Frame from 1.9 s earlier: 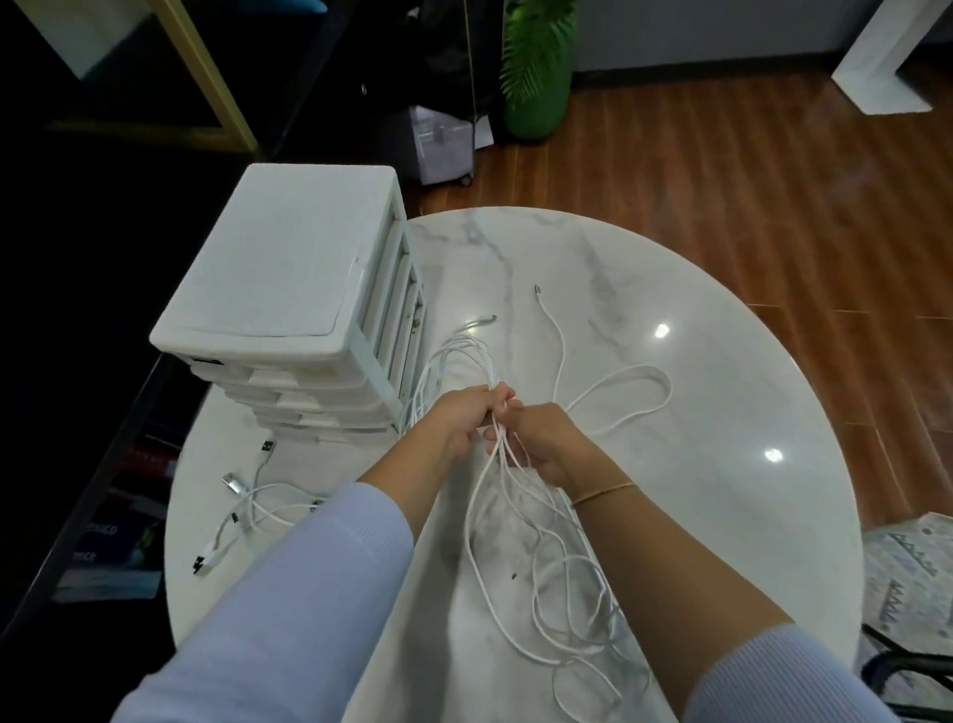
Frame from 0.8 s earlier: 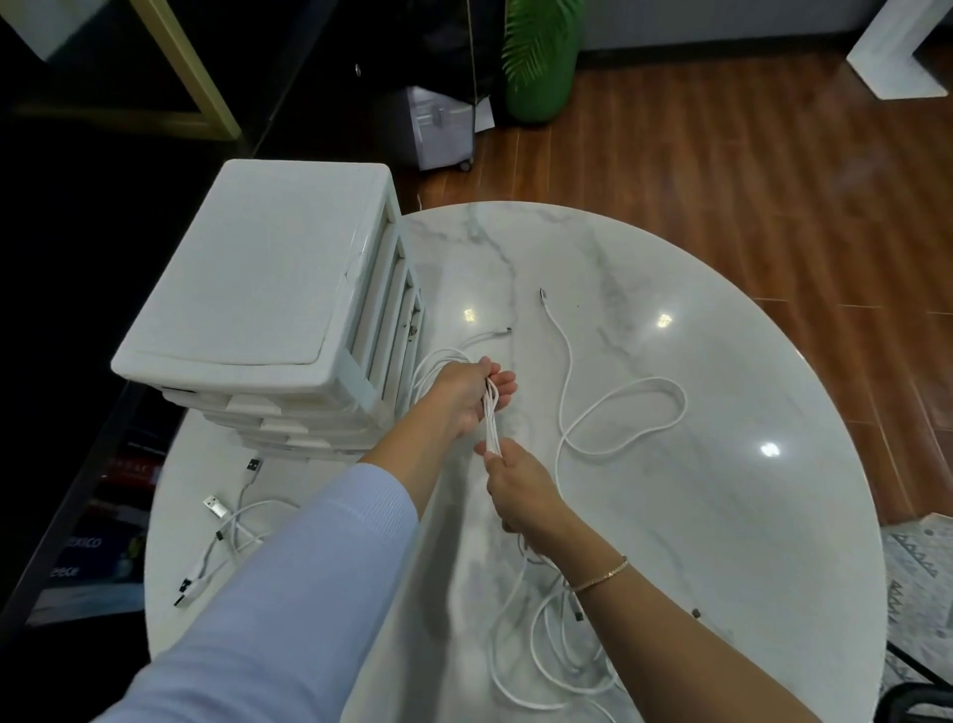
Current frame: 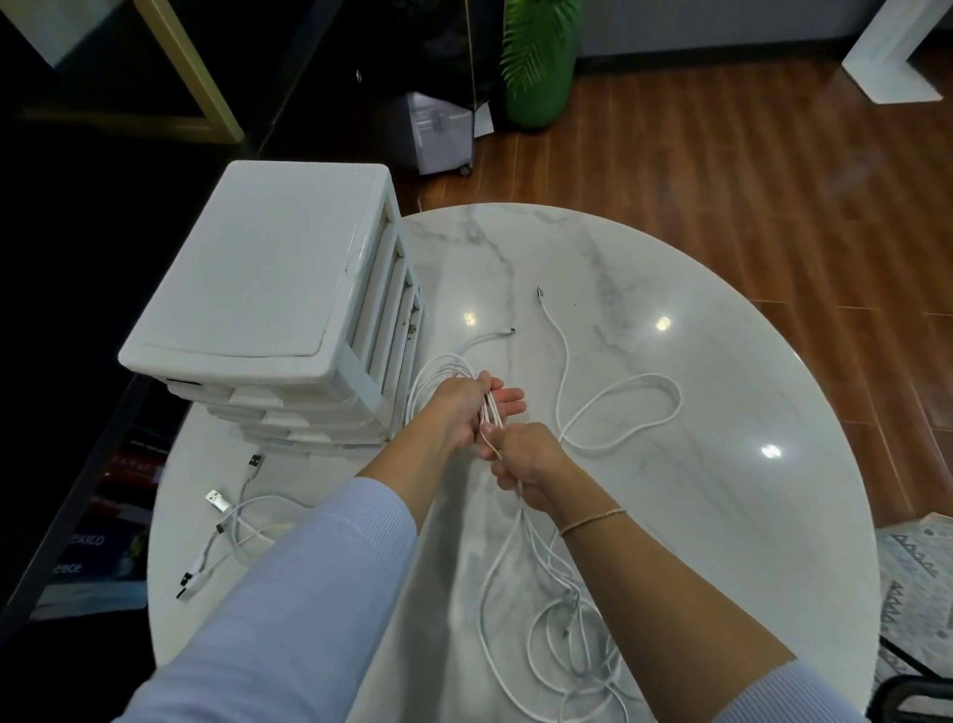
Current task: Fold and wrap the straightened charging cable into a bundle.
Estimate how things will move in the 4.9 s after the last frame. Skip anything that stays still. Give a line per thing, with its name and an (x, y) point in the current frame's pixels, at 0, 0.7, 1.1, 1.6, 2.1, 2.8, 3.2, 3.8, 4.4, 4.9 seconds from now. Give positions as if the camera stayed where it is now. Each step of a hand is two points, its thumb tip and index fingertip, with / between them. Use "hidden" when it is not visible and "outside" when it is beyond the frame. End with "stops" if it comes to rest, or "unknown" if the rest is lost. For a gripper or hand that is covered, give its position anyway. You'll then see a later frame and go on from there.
bunch of white charging cables: (491, 411) (483, 439) (496, 425) (489, 448) (485, 459) (491, 482) (485, 501) (476, 496) (484, 498) (486, 512)
left hand: (483, 376)/(501, 387) (479, 399)/(491, 399) (489, 407)/(512, 427) (493, 416)/(504, 424) (485, 433)/(497, 442) (498, 455)/(506, 465) (490, 462)/(499, 472) (486, 461)/(499, 468) (476, 460)/(499, 482) (504, 514)/(503, 514)
right hand: (482, 428)/(478, 440) (484, 434)/(479, 424) (495, 442)/(488, 451) (481, 474)/(464, 488) (488, 480)/(478, 497) (482, 496)/(465, 509) (488, 562)/(463, 555) (472, 517)/(453, 563) (482, 536)/(476, 571) (471, 552)/(462, 585)

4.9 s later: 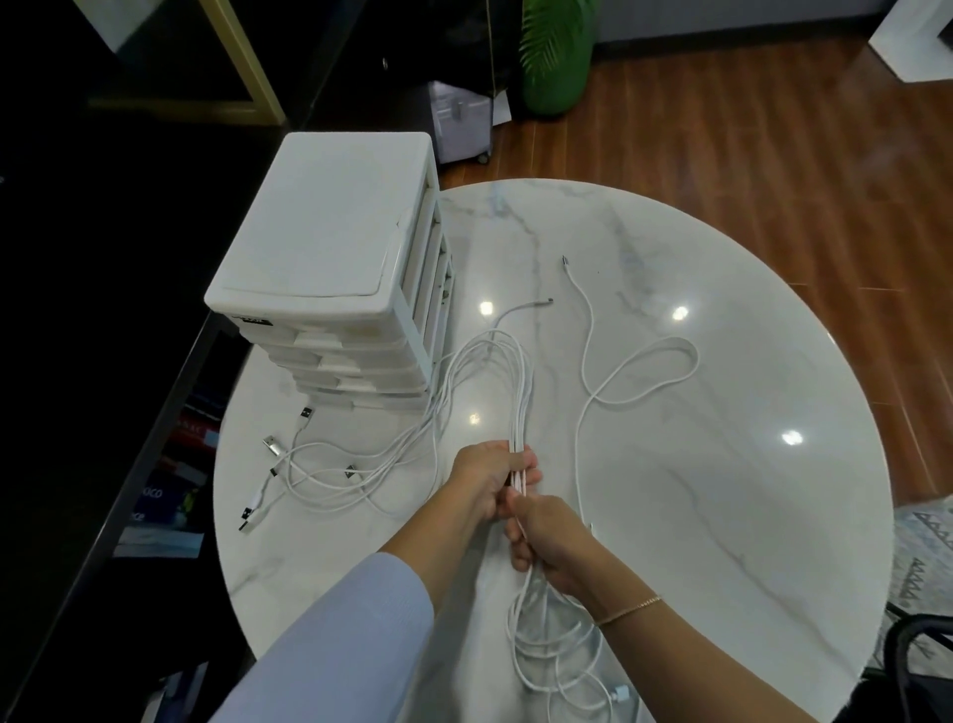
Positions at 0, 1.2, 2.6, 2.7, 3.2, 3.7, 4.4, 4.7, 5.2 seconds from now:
bunch of white charging cables: (518, 455) (513, 489) (497, 476) (497, 480) (497, 464) (495, 463) (488, 462) (487, 464) (499, 467)
single white charging cable: (622, 376) (622, 376) (692, 425) (697, 429) (705, 471) (669, 435) (770, 511) (773, 514) (701, 501)
left hand: (534, 458)/(534, 457) (516, 461)/(526, 473) (499, 442)/(507, 457) (500, 442)/(507, 456) (496, 427)/(505, 443) (496, 435)/(507, 450) (490, 435)/(499, 451) (488, 435)/(498, 452) (497, 435)/(509, 449)
right hand: (506, 489)/(498, 516) (522, 563)/(511, 555) (585, 535)/(575, 586) (562, 581)/(578, 643) (636, 611)/(672, 615) (679, 435)/(634, 452) (763, 544)/(827, 458) (858, 520)/(932, 488) (683, 585)/(656, 521)

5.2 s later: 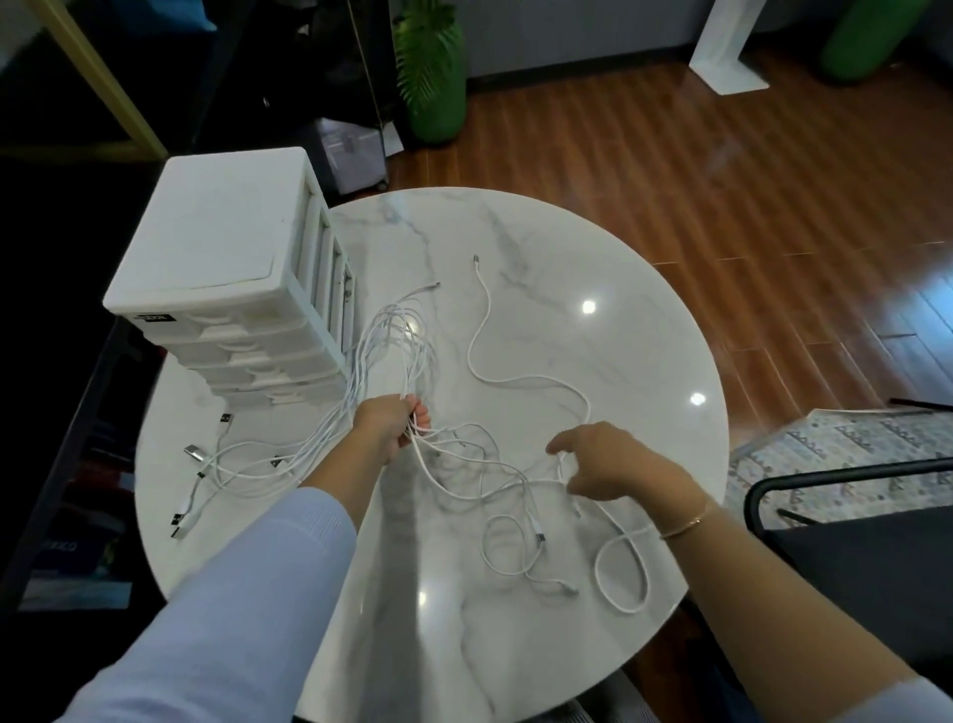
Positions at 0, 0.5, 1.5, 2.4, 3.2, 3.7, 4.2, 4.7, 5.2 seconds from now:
bunch of white charging cables: (414, 426) (409, 432) (420, 423) (442, 421) (441, 404) (441, 393) (432, 388) (408, 378) (423, 388)
single white charging cable: (587, 423) (561, 403) (572, 373) (558, 370) stops
left hand: (409, 402)/(418, 408) (404, 410)/(414, 418) (416, 405)/(426, 414) (443, 400)/(455, 400) (432, 362)/(448, 374) (425, 355)/(442, 363) (411, 347)/(428, 355) (390, 335)/(401, 343) (411, 347)/(426, 357)
right hand: (572, 481)/(548, 441) (563, 421)/(556, 419) (647, 335)/(671, 310) (428, 450)/(422, 468) (446, 441)/(430, 446) (488, 468)/(489, 439) (488, 501)/(499, 491) (528, 478)/(552, 446) (507, 444)/(511, 441)

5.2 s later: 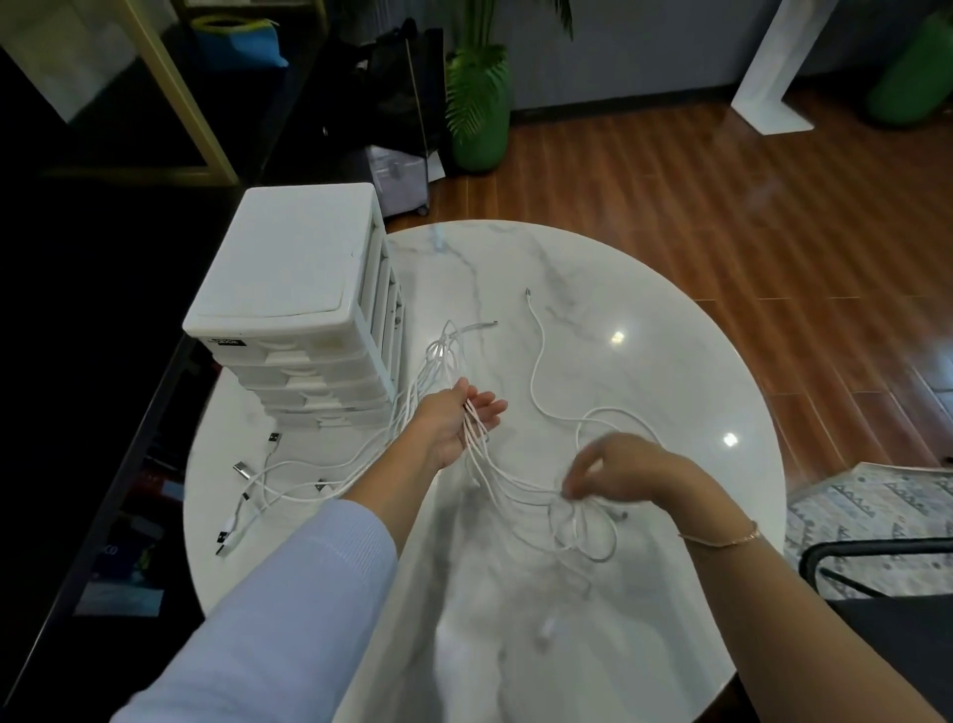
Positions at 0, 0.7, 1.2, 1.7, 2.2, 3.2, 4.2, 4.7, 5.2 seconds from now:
bunch of white charging cables: (472, 423) (485, 429) (469, 419) (470, 428) (476, 435) (478, 413) (497, 447) (481, 467) (476, 469)
left hand: (462, 381)/(479, 394) (478, 393)/(496, 410) (458, 383)/(471, 400) (466, 392)/(477, 409) (474, 396)/(492, 415) (471, 388)/(486, 389) (497, 431)/(510, 436) (478, 459)/(489, 447) (477, 432)/(487, 440)
right hand: (559, 490)/(561, 486) (485, 442)/(479, 455) (508, 507)/(492, 493) (545, 481)/(547, 460) (472, 466)/(465, 466) (509, 451)/(489, 475) (498, 461)/(485, 488) (485, 485)/(489, 514) (475, 501)/(481, 526)

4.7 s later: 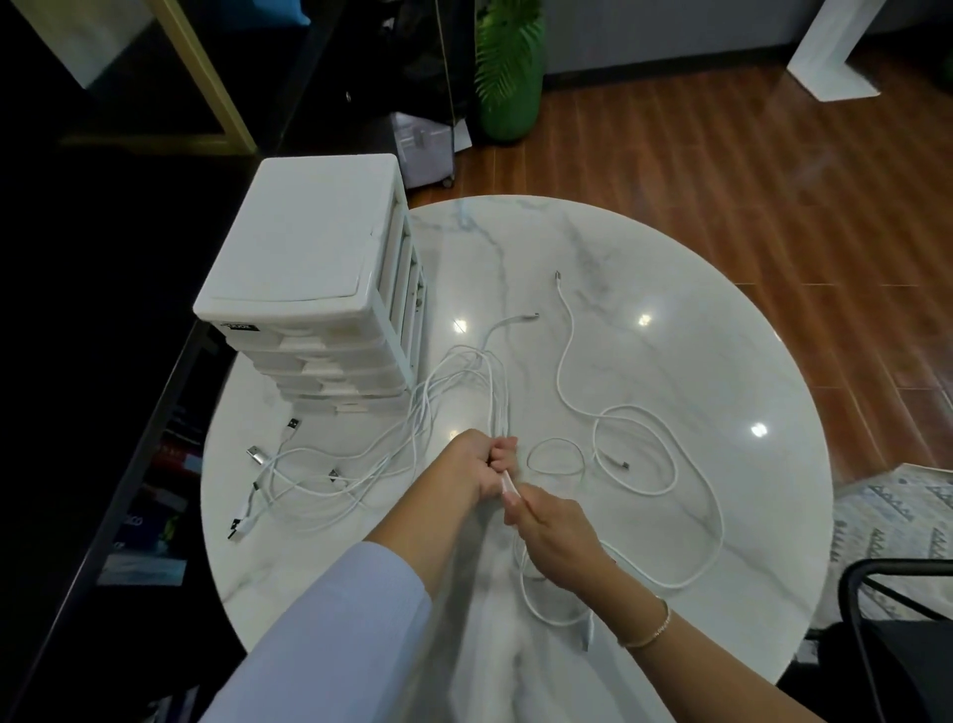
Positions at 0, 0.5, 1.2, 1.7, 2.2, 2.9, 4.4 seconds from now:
bunch of white charging cables: (503, 465) (498, 467) (514, 465) (505, 451) (497, 427) (471, 422) (511, 396)
left hand: (500, 455)/(512, 444) (500, 426)/(510, 437) (515, 441)/(530, 447) (495, 419)/(513, 422) (487, 399)/(505, 402) (462, 395)/(478, 397) (504, 370)/(521, 375)
right hand: (507, 487)/(510, 518) (496, 503)/(501, 528) (506, 480)/(502, 505) (541, 531)/(527, 525) (596, 571)/(613, 521) (720, 442)/(730, 456) (502, 408)/(510, 445)

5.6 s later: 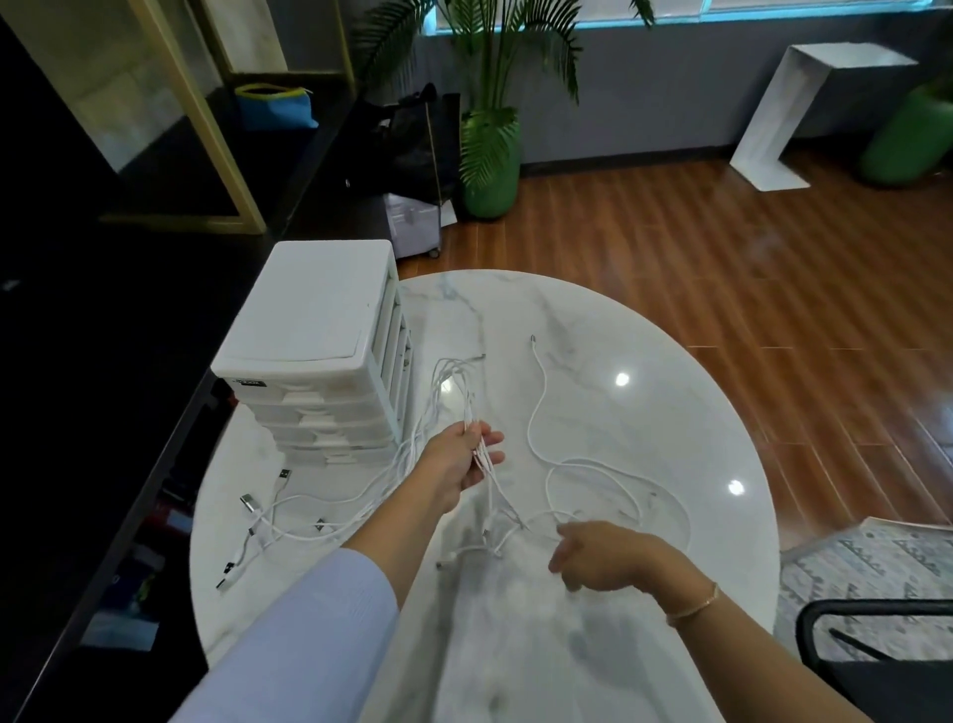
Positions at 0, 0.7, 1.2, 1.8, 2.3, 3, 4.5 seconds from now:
bunch of white charging cables: (482, 452) (504, 455) (506, 455) (508, 458) (506, 458) (519, 470) (484, 453)
left hand: (474, 425)/(491, 430) (497, 435)/(518, 443) (500, 432)/(516, 437) (500, 434)/(517, 439) (507, 444)/(523, 450) (514, 451)/(529, 454) (480, 434)/(494, 436)
right hand: (568, 571)/(556, 575) (493, 480)/(499, 481) (519, 484)/(533, 506) (510, 534)/(543, 528) (508, 460)/(522, 492) (565, 542)/(559, 557) (689, 574)/(709, 569)

